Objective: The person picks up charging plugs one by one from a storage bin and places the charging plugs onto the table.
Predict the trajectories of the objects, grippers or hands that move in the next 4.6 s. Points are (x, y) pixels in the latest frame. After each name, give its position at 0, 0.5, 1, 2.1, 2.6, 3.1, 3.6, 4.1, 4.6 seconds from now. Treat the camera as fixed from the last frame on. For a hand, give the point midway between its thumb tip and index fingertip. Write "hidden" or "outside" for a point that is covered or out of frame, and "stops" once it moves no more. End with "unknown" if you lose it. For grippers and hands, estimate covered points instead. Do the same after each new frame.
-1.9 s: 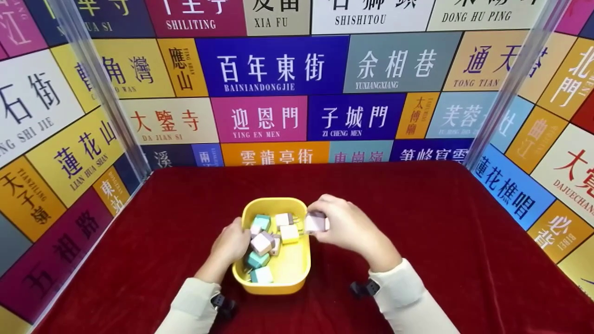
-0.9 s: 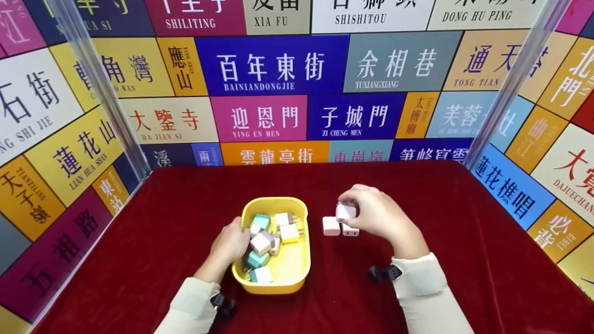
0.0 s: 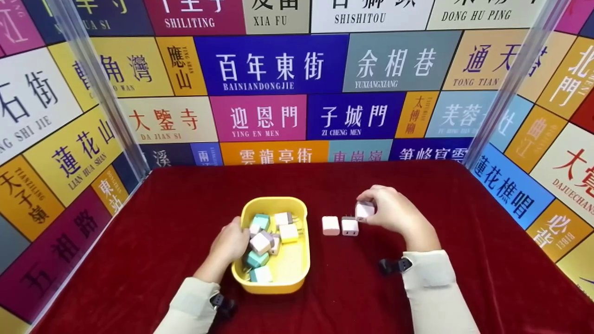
pale purple charging plug: (365, 211) (369, 217) (370, 221) stops
right hand: (367, 207) (371, 211) (372, 215) (370, 221) (370, 221) (368, 221) (369, 220) stops

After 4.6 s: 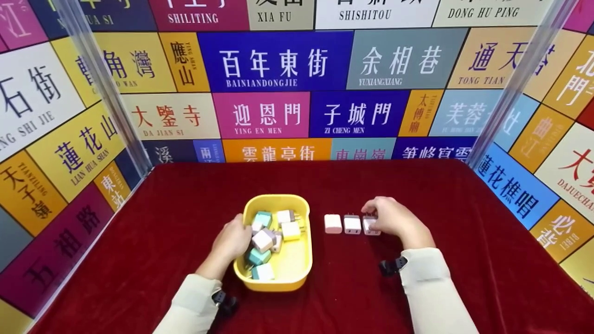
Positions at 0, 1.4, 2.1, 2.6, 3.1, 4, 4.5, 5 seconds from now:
right hand: (372, 215) (342, 212) (317, 221) (299, 230) (285, 238) (271, 235) (271, 239) (270, 242)

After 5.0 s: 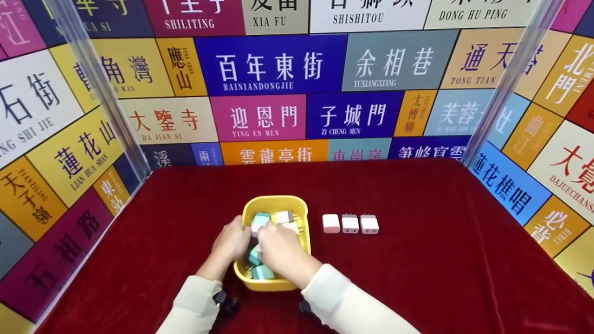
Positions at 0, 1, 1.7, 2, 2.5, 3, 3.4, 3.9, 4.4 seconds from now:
pale purple charging plug: (263, 243) (272, 246) (302, 231) (317, 226) (345, 218) (372, 207) (384, 207) (388, 208) (391, 212)
right hand: (269, 242) (279, 244) (304, 227) (318, 222) (346, 214) (373, 202) (384, 202) (390, 203) (391, 206)

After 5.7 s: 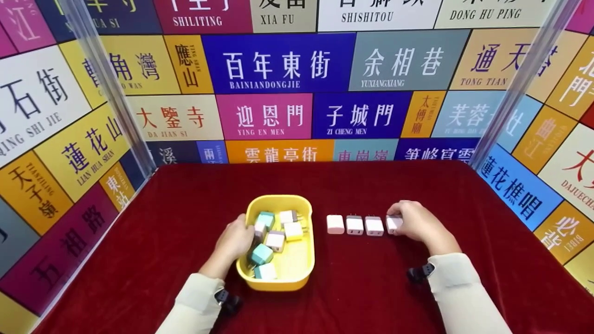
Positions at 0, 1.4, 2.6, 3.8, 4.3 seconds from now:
right hand: (394, 220) (395, 223) (396, 220) (394, 211) (386, 207)

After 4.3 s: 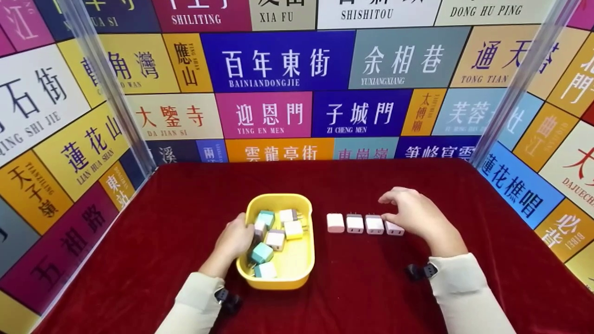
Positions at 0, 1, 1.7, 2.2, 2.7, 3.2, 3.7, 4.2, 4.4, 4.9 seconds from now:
right hand: (386, 206) (361, 212) (347, 220) (339, 225) (322, 234) (307, 239) (288, 233) (283, 235) stops

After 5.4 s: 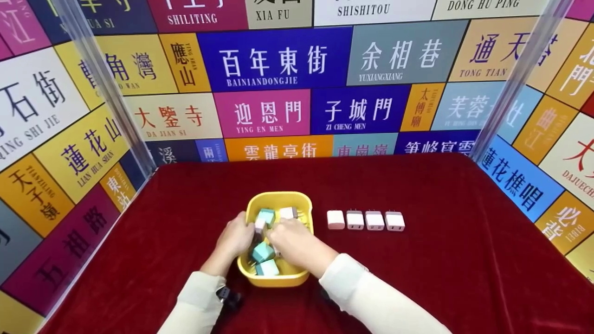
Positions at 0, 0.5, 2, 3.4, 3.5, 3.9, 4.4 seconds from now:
pale purple charging plug: (276, 249) (278, 247) (340, 221) (405, 202) (408, 203) (413, 207) (416, 212)
right hand: (281, 236) (285, 237) (341, 216) (405, 197) (407, 198) (413, 201) (416, 207)

